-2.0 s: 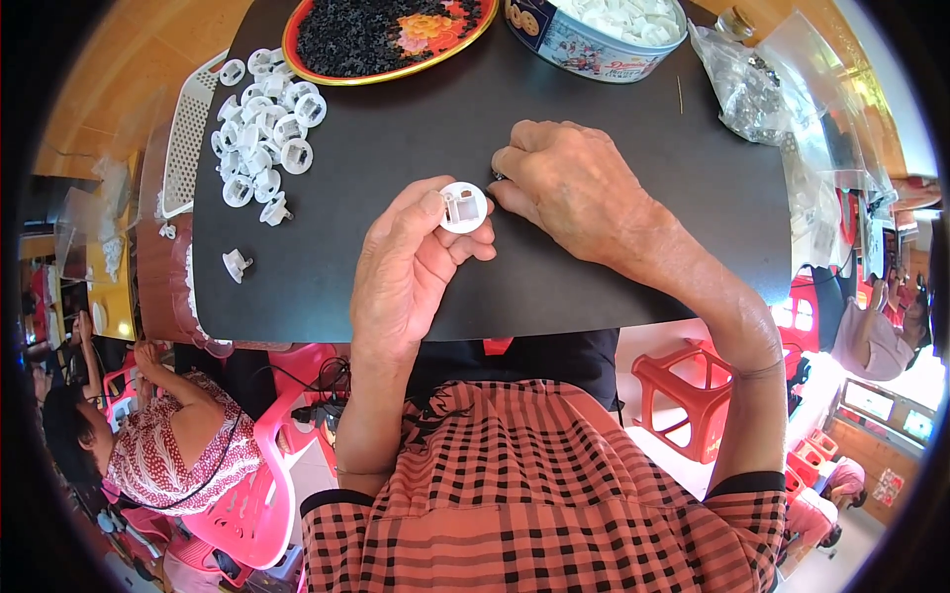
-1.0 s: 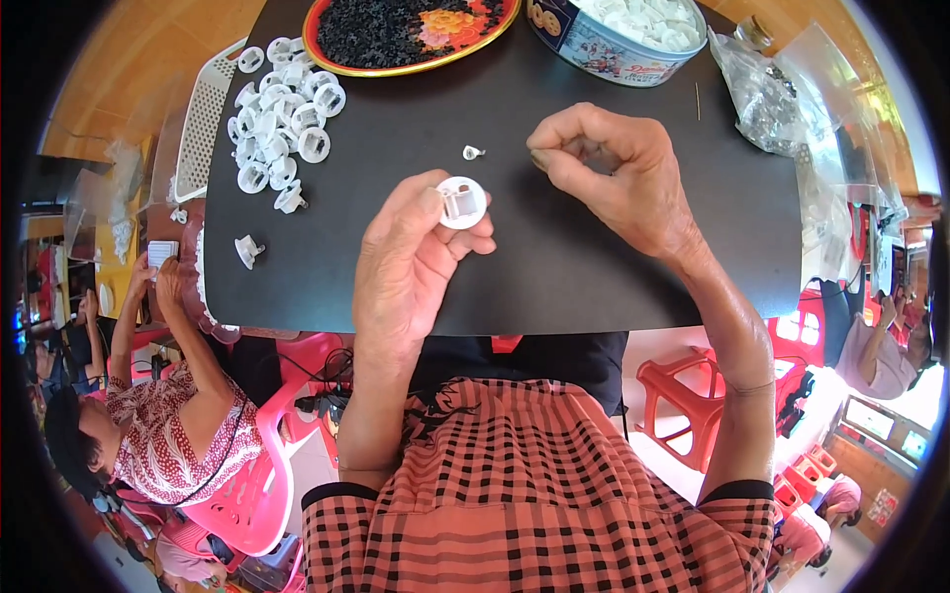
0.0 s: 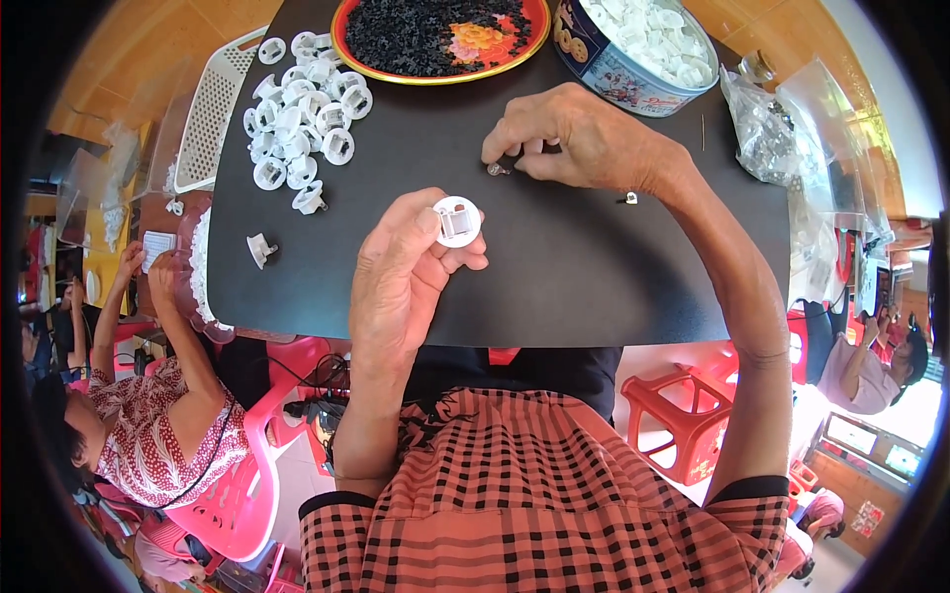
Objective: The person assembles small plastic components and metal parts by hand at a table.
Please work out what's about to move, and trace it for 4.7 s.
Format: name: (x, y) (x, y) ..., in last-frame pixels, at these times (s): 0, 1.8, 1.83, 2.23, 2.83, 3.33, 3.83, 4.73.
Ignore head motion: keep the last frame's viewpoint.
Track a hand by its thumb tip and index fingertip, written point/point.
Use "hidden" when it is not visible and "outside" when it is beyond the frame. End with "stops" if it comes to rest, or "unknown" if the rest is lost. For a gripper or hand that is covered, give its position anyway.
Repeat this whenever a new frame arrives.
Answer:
white round plastic housing: hidden (471, 211) (474, 212) (490, 224) (485, 220) (487, 222) (496, 228) (494, 213)
small metal contact: (497, 169) (497, 207) (493, 209) (492, 228) (485, 227) (486, 225) hidden hidden
right hand: (526, 156)/(504, 153) (518, 206)/(507, 195) (514, 210)/(506, 198) (509, 230)/(515, 215) (516, 224)/(501, 216) (521, 232)/(508, 223) (527, 232)/(529, 232) (514, 242)/(512, 224)

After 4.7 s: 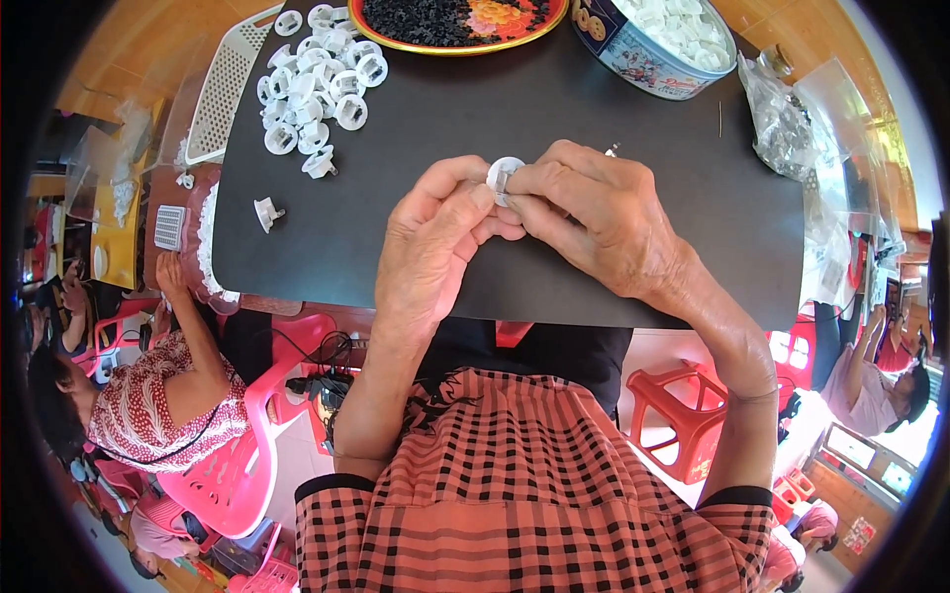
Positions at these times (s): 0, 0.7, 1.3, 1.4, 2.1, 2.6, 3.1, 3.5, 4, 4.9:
white round plastic housing: (505, 181) (496, 179) (504, 181) (504, 185) (506, 180) (519, 180) (518, 172) (526, 174) (525, 170) (517, 188)
left hand: (476, 186)/(497, 170) (477, 189)/(494, 162) (500, 199)/(502, 169) (501, 200)/(503, 170) (501, 192)/(506, 168) (513, 183)/(519, 176) (514, 175)/(520, 170) (519, 176)/(524, 171) (521, 179)/(524, 176) (471, 175)/(500, 170)
right hand: (524, 211)/(522, 193) (528, 206)/(508, 186) (540, 201)/(515, 173) (538, 200)/(514, 173) (535, 201)/(521, 174) (539, 210)/(527, 186) (543, 180)/(526, 166) (549, 182)/(535, 169) (548, 190)/(533, 172) (520, 212)/(521, 181)

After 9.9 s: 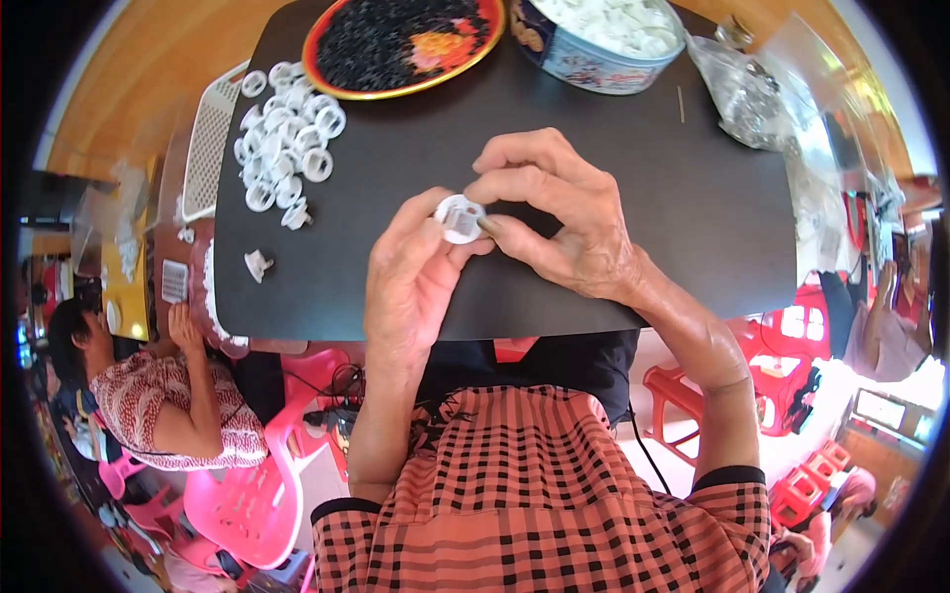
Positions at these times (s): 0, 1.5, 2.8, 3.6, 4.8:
white round plastic housing: (460, 219) (476, 240) (480, 237) (476, 237) (485, 199)
small black plastic piece: hidden hidden hidden (404, 52) (481, 191)
left hand: (422, 220)/(453, 191) (445, 241)/(465, 216) (448, 239)/(469, 213) (446, 238)/(467, 212) (449, 200)/(473, 181)
right hand: (494, 214)/(485, 191) (444, 37)/(439, 33) (434, 52)/(427, 48) (422, 52)/(419, 51) (500, 195)/(493, 185)

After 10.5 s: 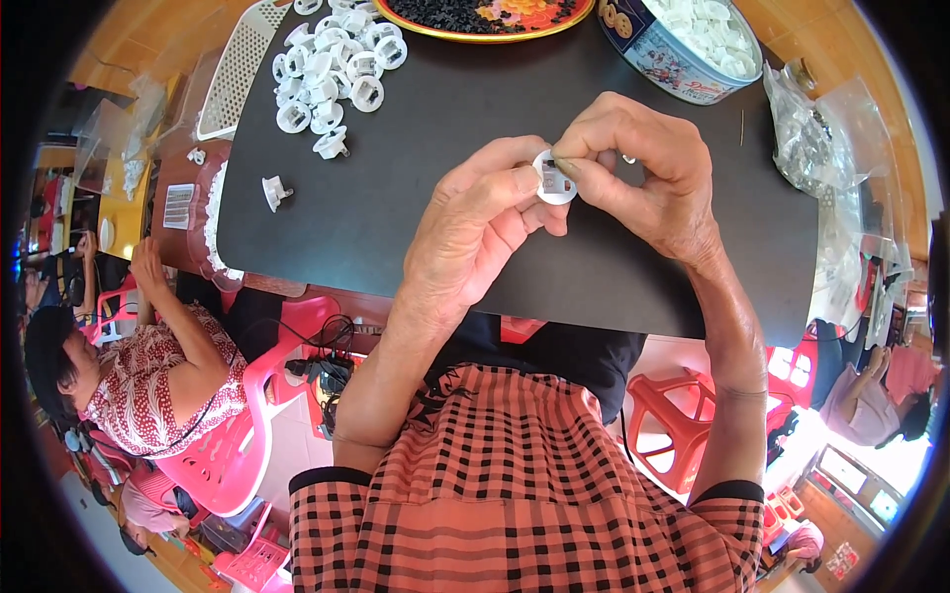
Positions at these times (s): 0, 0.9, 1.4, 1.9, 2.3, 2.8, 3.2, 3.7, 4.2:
small black plastic piece: (551, 162) (548, 162) (550, 164) (553, 162) (551, 164) (554, 163) (557, 166) (564, 172) (565, 176)
left hand: (523, 170)/(558, 160) (518, 166)/(551, 153) (521, 170)/(554, 156) (523, 167)/(553, 157) (525, 170)/(554, 160) (525, 169)/(551, 155) (529, 173)/(553, 160) (535, 178)/(558, 164) (543, 181)/(558, 173)
right hand: (572, 166)/(574, 162) (578, 172)/(573, 161) (576, 171)/(578, 166) (581, 169)/(584, 165) (582, 172)/(580, 165) (578, 171)/(587, 165) (580, 173)/(589, 167) (578, 187)/(593, 173) (589, 183)/(594, 176)

